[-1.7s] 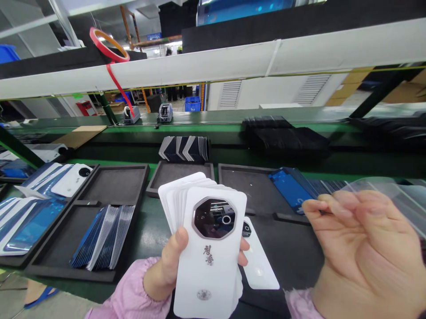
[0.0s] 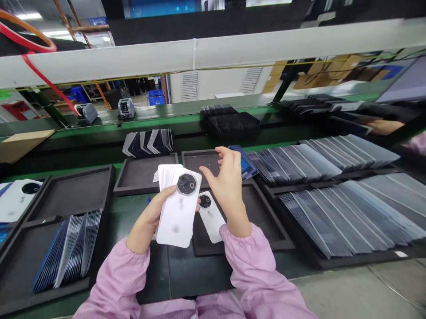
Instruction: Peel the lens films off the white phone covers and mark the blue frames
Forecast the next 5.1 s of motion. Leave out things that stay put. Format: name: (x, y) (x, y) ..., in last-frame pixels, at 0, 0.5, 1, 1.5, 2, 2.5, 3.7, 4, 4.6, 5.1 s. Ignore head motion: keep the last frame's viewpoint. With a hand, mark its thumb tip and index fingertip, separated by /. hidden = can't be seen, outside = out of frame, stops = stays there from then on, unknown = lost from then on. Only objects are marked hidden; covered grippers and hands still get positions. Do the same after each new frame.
stack of white phone covers: (176, 206) (164, 197) (166, 201) (175, 213) (177, 218) (152, 210) (152, 221) (152, 222) (153, 222) (166, 216)
white phone cover: (179, 208) (215, 191) (220, 219) stops
white phone cover: hidden (168, 198) (169, 204) (177, 220) (177, 227) (154, 213) (155, 223) (154, 224) (155, 226) (169, 220)
clear round lens film: (187, 183) (214, 173) (205, 206) hidden hidden hidden hidden hidden hidden hidden
clear round lens film: hidden hidden hidden (189, 196) (193, 203) (214, 188) (237, 163) (238, 163) (238, 163) (210, 188)
left hand: (181, 186)/(193, 194) (165, 172)/(180, 181) (159, 177)/(185, 189) (177, 195)/(194, 203) (186, 205)/(201, 214) (131, 186)/(175, 188) (128, 197)/(180, 202) (128, 197)/(179, 202) (126, 196)/(180, 187) (158, 189)/(191, 204)
right hand: (198, 172)/(207, 154) (210, 184)/(221, 176) (205, 188)/(205, 181) (190, 184)/(191, 189) (196, 189)/(201, 197) (230, 178)/(234, 189) (231, 166)/(248, 158) (232, 167)/(248, 159) (231, 166)/(248, 159) (214, 173)/(226, 161)

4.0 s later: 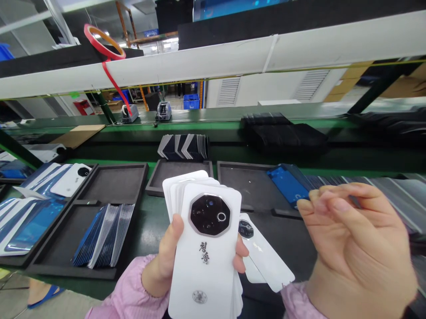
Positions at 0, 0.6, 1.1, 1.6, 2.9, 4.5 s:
stack of white phone covers: (201, 248) (200, 247) (209, 240) (212, 236) (206, 217) hidden
white phone cover: (204, 253) (203, 253) (217, 247) (220, 245) (275, 222) (267, 241)
clear round lens film: (326, 197) (328, 198) (275, 221) (239, 216) (266, 187) (256, 215)
left hand: (175, 210)/(234, 231) (173, 207)/(232, 209) (205, 205)/(240, 232) (214, 200)/(242, 225) (224, 208)/(219, 191) unknown
right hand: (317, 201)/(347, 194) (317, 200)/(349, 195) (284, 203)/(306, 191) (248, 212)/(256, 193) (263, 200)/(281, 187) (237, 230)/(260, 213)

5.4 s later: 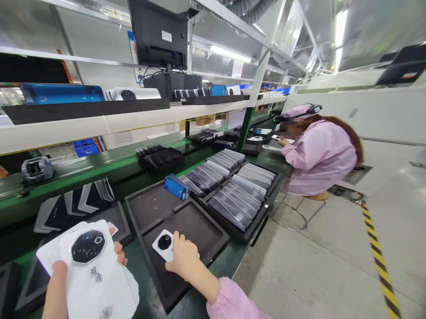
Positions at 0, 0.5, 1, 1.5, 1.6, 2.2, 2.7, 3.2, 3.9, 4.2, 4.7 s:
stack of white phone covers: hidden (94, 277) (96, 279) (107, 277) (109, 275) (107, 276) (102, 287) (110, 274) (110, 274) (111, 274) (105, 277)
white phone cover: (172, 251) (164, 256) (152, 261) stops
white phone cover: hidden (98, 279) (98, 281) (109, 281) (110, 287) (108, 288) (103, 289) (111, 287) (111, 289) (111, 290) (107, 283)
clear round lens film: (164, 242) (158, 240) (154, 241) hidden hidden hidden hidden hidden hidden hidden hidden
right hand: (167, 267)/(171, 237) (160, 270)/(160, 238) (151, 249)/(146, 226) (123, 231)/(113, 235) (128, 228)/(121, 235) (128, 228)/(128, 236) (130, 221)/(128, 222) (125, 230)/(128, 231) (128, 229)/(127, 235) (128, 229)/(131, 235) (124, 232)/(119, 244)

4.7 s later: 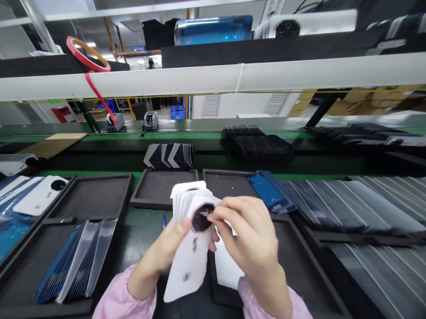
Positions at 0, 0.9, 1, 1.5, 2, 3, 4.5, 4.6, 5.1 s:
stack of white phone covers: (190, 241) (181, 244) (182, 244) (180, 244) (181, 245) (181, 246) (191, 238) stops
white phone cover: (191, 249) (186, 251) (187, 250) (184, 251) (184, 253) (183, 252) (190, 242) stops
clear round lens film: (204, 216) (262, 190) (261, 191) (259, 191) (258, 192) (259, 192) (211, 208) (209, 209) (206, 211)
left hand: (187, 212)/(211, 237) (158, 210)/(211, 208) (159, 210)/(210, 206) (158, 208)/(211, 207) (161, 206)/(215, 209) (161, 203)/(210, 209) (192, 199)/(217, 226) stops
right hand: (218, 212)/(211, 222) (269, 188)/(278, 193) (268, 189)/(277, 192) (267, 190)/(277, 194) (266, 189)/(275, 193) (266, 189)/(274, 194) (222, 203)/(223, 204) (220, 203)/(221, 205) (212, 200)/(213, 192)

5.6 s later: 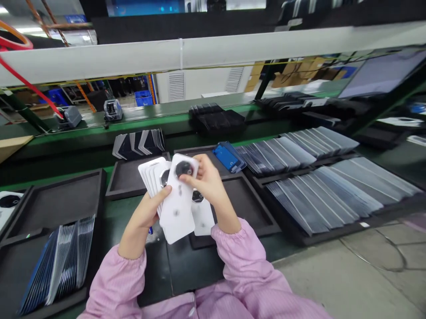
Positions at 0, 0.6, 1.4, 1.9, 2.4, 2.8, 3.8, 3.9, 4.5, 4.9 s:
stack of white phone covers: (155, 186) (154, 202) (167, 210) (156, 216) (153, 216) stops
white phone cover: (178, 198) (202, 213) stops
white phone cover: (162, 184) (157, 204) (167, 216) (158, 220) (155, 220) (156, 220) (153, 223) stops
clear round lens film: (184, 170) (196, 198) hidden hidden hidden hidden hidden hidden hidden hidden
clear round lens film: hidden (155, 177) (178, 192) (209, 168) (205, 167) stops
left hand: (175, 185)/(174, 182) (133, 177)/(172, 171) (164, 189)/(187, 203) (132, 187)/(182, 182) (128, 191)/(180, 182) (129, 190)/(181, 183) (126, 190)/(179, 183) stops
right hand: (183, 172)/(193, 162) (194, 199)/(199, 186) (183, 178)/(181, 186) (213, 160)/(220, 164) (207, 159)/(214, 162) (207, 159)/(215, 162) (207, 158)/(215, 162) stops

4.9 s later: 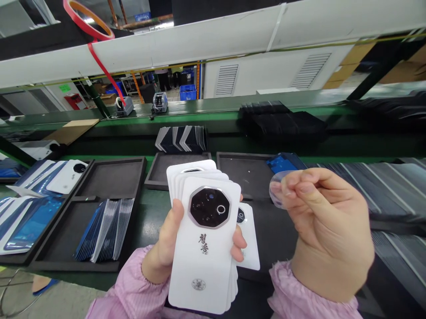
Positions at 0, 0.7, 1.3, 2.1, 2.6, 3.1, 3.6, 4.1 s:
stack of white phone covers: (201, 237) (202, 234) (212, 235) (233, 233) (219, 243) (218, 246) (218, 238) (217, 237)
white phone cover: (203, 245) (205, 242) (214, 245) (232, 250) (225, 257) (222, 259) (219, 243) (218, 241)
clear round lens film: (282, 190) (273, 189) (317, 264) (274, 312) outside outside (296, 224) (242, 216)
left hand: (174, 196)/(236, 200) (176, 195)/(238, 198) (189, 208)/(244, 212) (248, 253)/(262, 234) (196, 223)/(252, 220) (190, 225)/(253, 220) (206, 196)/(252, 228) (218, 190)/(248, 237)
right hand: (290, 179)/(300, 185) (288, 182)/(301, 186) (353, 238)/(376, 250) (303, 313)/(312, 308) outside outside (311, 207)/(329, 211) (249, 210)/(255, 202)

